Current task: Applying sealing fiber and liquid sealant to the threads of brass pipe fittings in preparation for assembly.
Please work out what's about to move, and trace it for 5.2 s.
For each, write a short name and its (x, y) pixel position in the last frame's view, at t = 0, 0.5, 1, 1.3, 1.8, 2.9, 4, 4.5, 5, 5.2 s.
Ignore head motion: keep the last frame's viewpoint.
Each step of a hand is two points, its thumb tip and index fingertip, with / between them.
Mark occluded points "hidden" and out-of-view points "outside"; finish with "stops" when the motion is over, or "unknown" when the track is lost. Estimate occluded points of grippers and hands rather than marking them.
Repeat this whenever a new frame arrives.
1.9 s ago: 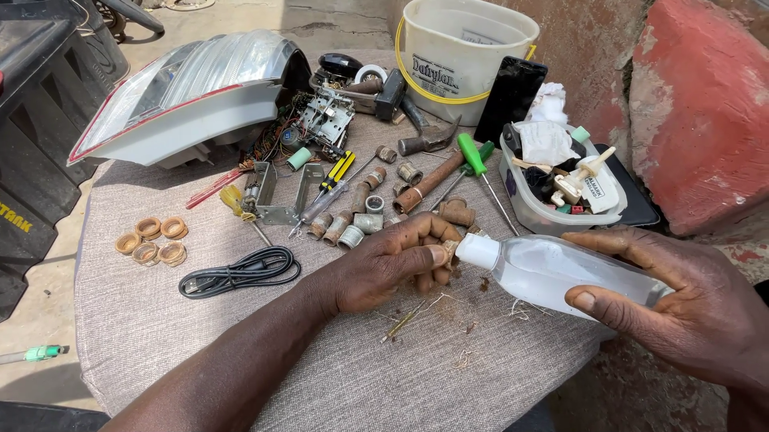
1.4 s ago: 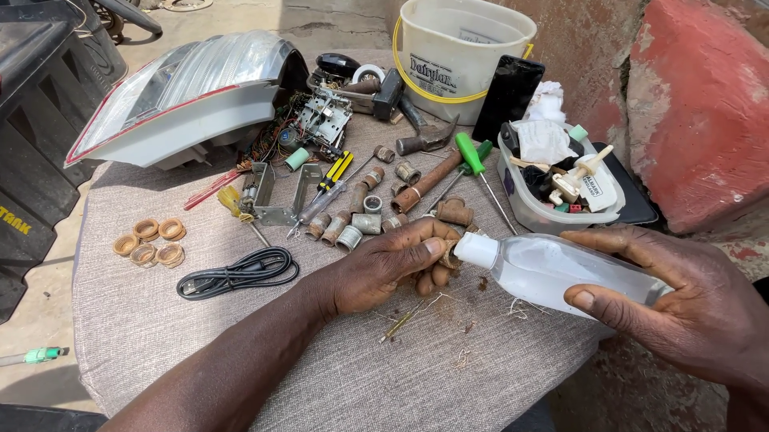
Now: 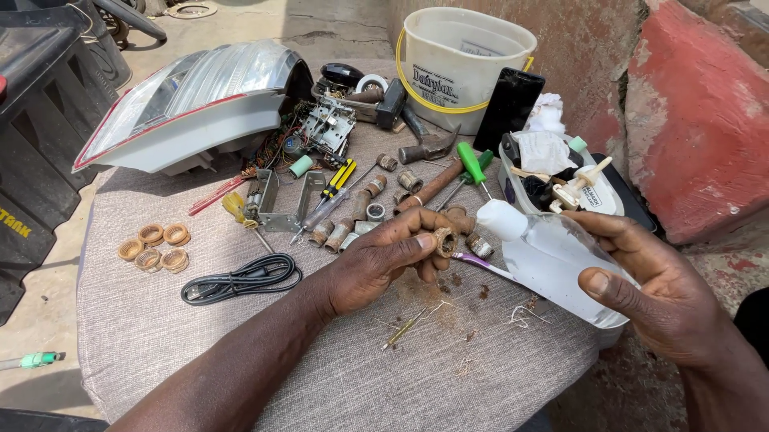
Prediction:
clear plastic bottle with white cap: (555, 264) (601, 253) (612, 249) (622, 248) (623, 244) stops
tarnished brass female pipe fitting: (443, 242) (437, 236) (433, 233) (430, 232) (419, 224) (409, 226) (420, 238) (422, 242) stops
thin brass-colored pick tool: (404, 329) (404, 329) (404, 329) (404, 329) (404, 329) (437, 310) (445, 253) (454, 242) (446, 255) (447, 246)
left hand: (432, 241)/(453, 236) (428, 235)/(443, 233) (426, 234)/(439, 233) (423, 232)/(436, 229) (410, 219)/(428, 216) (400, 222)/(422, 217) (413, 233)/(430, 234) (408, 250)/(424, 236) (412, 258)/(423, 237) (407, 263)/(421, 237)
right hand: (590, 275)/(569, 218) (613, 277)/(609, 227) (620, 253)/(676, 198) (631, 251)/(685, 187) (609, 248)/(705, 163) (446, 317)/(441, 301) (461, 264)/(446, 247) (474, 256)/(458, 240) (463, 264)/(444, 249) (465, 261)/(450, 243)

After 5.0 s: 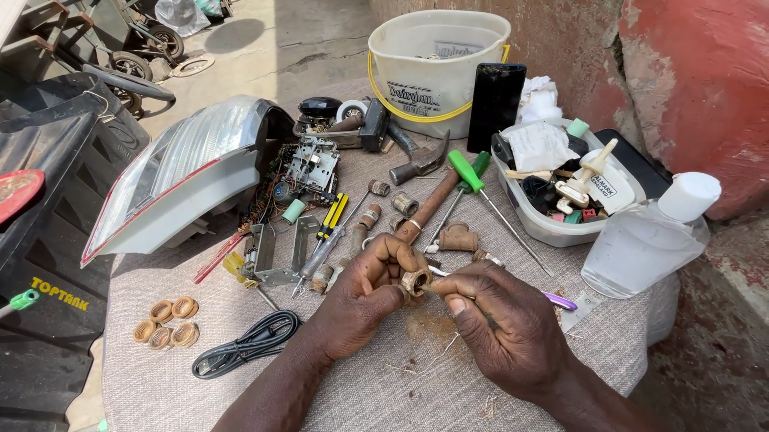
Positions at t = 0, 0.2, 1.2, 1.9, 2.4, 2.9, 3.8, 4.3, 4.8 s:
thin brass-colored pick tool: (437, 290) (438, 279) (436, 278) (432, 290) (437, 279) (440, 285) (442, 272) (436, 292) (433, 282)
left hand: (406, 296)/(412, 272) (404, 301)/(410, 273) (407, 299)/(404, 272) (405, 298)/(412, 270) (408, 283)/(426, 274) (411, 274)/(427, 275) (405, 253)/(426, 265) (412, 258)/(427, 284) (412, 256)/(421, 281)
right hand: (454, 300)/(433, 285) (457, 295)/(440, 275) (456, 298)/(440, 276) (448, 302)/(430, 286) (451, 298)/(435, 274) (458, 290)/(438, 279) (461, 284)/(447, 263) (453, 300)/(435, 286) (451, 300)/(432, 270)

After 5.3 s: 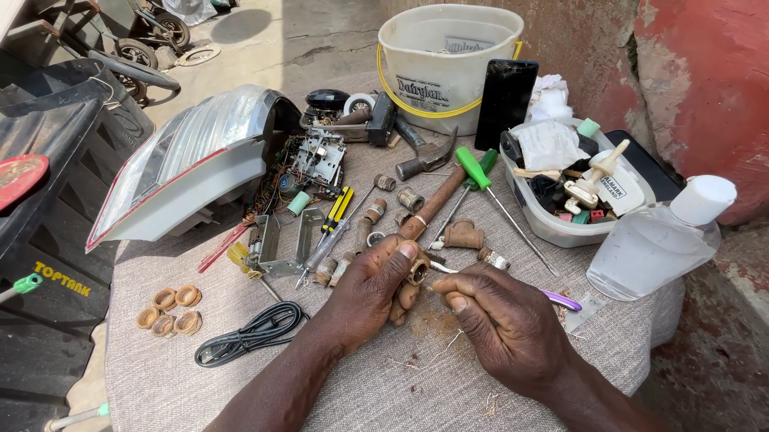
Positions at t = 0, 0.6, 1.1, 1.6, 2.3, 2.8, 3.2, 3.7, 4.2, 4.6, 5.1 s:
tarnished brass female pipe fitting: (417, 271) (425, 276) (418, 272) (405, 256) (397, 241) (399, 243) (382, 231) (342, 159) (356, 166) (359, 176) (357, 170)
thin brass-colored pick tool: (435, 288) (440, 283) (442, 273) (473, 246) (466, 297) stops
short pipe fitting with white-wrapped threads: (493, 259) (493, 259) (493, 259) (490, 261) (487, 262) (484, 253) (411, 179) (394, 140) (387, 149) (372, 167) (375, 167)
left hand: (413, 245)/(422, 273) (422, 252)/(426, 276) (415, 246)/(427, 271) (395, 234)/(415, 250) (387, 232)/(394, 222) (390, 233)/(399, 225) (368, 219)/(386, 211) (317, 148)/(349, 151) (335, 154)/(363, 153) (341, 167)/(362, 165) (340, 158)/(358, 156)
right hand: (455, 300)/(437, 285) (452, 297)/(435, 279) (460, 289)/(444, 266) (494, 254)/(479, 245) (498, 257)/(506, 240) (484, 261)/(489, 239) (417, 199)/(410, 164) (396, 153)/(389, 123) (393, 156)/(381, 130) (375, 160)/(365, 144) (382, 175)/(373, 150)

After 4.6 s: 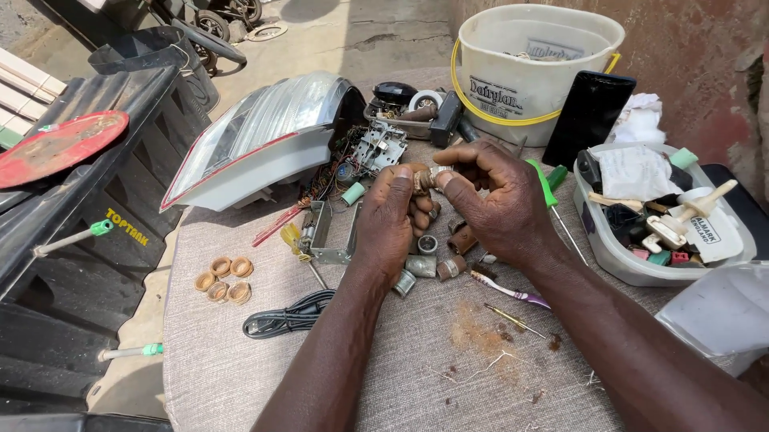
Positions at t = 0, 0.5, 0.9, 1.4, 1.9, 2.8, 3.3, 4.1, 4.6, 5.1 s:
tarnished brass female pipe fitting: (421, 180) (419, 173) (428, 175) (430, 177) (430, 179) (430, 182) (432, 184) stops
short pipe fitting with white-wrapped threads: (442, 178) (444, 177) (453, 176) (452, 181) (452, 184) (451, 184) (450, 185) (450, 187) (456, 191) (450, 187)
left hand: (405, 169)/(424, 169) (404, 160)/(422, 159) (414, 163)/(428, 165) (417, 163)/(429, 167) (419, 161)/(426, 181) (419, 158)/(429, 187) (421, 161)/(430, 188) (427, 165)/(433, 187) (432, 167)/(436, 188) (427, 165)/(439, 182)
right hand: (443, 169)/(436, 151) (447, 185)/(441, 158) (452, 187)/(446, 164) (449, 184)/(446, 164) (452, 174)/(442, 163) (447, 182)/(441, 169) (450, 169)/(444, 168) (460, 158)/(460, 193) (464, 153)/(461, 205) (449, 182)/(456, 202)

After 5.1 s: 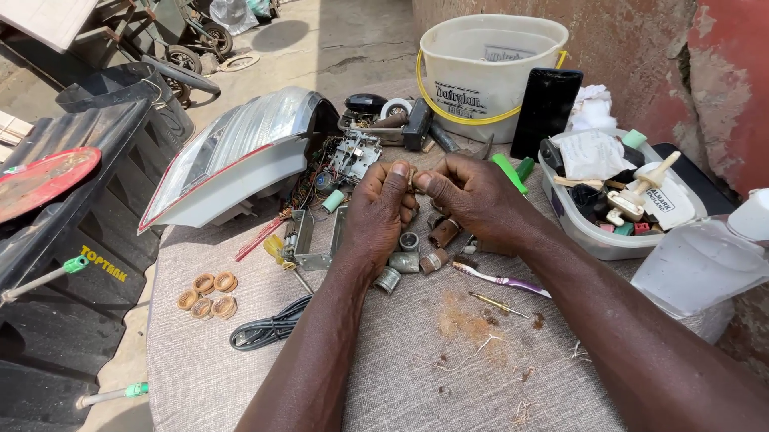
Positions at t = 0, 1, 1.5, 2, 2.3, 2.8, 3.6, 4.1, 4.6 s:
tarnished brass female pipe fitting: (410, 179) (410, 183) (408, 184) (413, 183) (408, 180) (425, 180) (412, 192) stops
short pipe fitting with white-wrapped threads: (422, 179) (426, 184) (422, 184) (429, 183) (420, 180) (439, 178) (423, 192) (433, 190) (430, 191)
left hand: (399, 161)/(412, 178) (401, 164)/(409, 183) (399, 163)/(407, 187) (403, 163)/(412, 184) (399, 162)/(409, 182) (417, 172)/(425, 171) (400, 160)/(412, 221) (412, 165)/(416, 206) (405, 161)/(405, 222)
right hand: (420, 175)/(429, 195) (430, 152)/(428, 209) (421, 172)/(427, 190) (440, 151)/(438, 207) (426, 165)/(429, 198) (445, 143)/(450, 196) (429, 155)/(438, 201) (420, 167)/(424, 197) (425, 158)/(438, 213)

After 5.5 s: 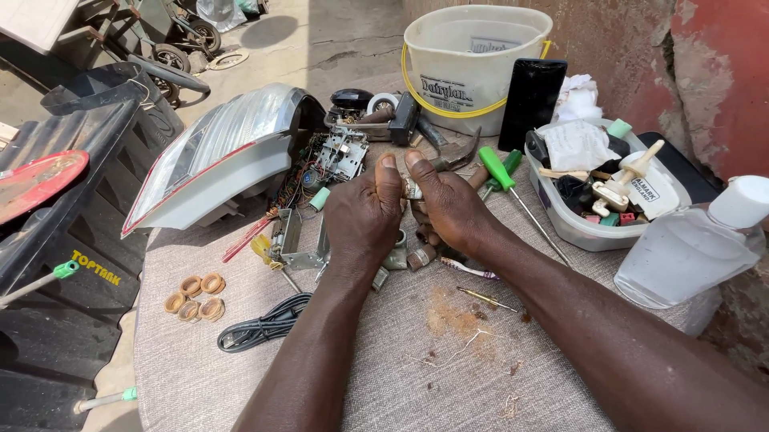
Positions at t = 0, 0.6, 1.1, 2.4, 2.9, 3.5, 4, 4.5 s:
tarnished brass female pipe fitting: (402, 188) hidden hidden hidden (381, 184) (392, 185) stops
short pipe fitting with white-wrapped threads: (415, 188) hidden hidden hidden (396, 175) (405, 184) stops
left hand: (385, 160)/(389, 208) (396, 173)/(391, 211) (431, 164)/(400, 179) (428, 168)/(401, 199) (373, 151)/(373, 207) (381, 152)/(381, 208) (386, 154)/(382, 207) (389, 153)/(396, 210)
right hand: (412, 158)/(418, 213) (387, 172)/(420, 204) (417, 160)/(453, 194) (417, 156)/(421, 199) (381, 174)/(393, 162) (420, 147)/(422, 202) (412, 155)/(421, 215) (412, 154)/(423, 214)

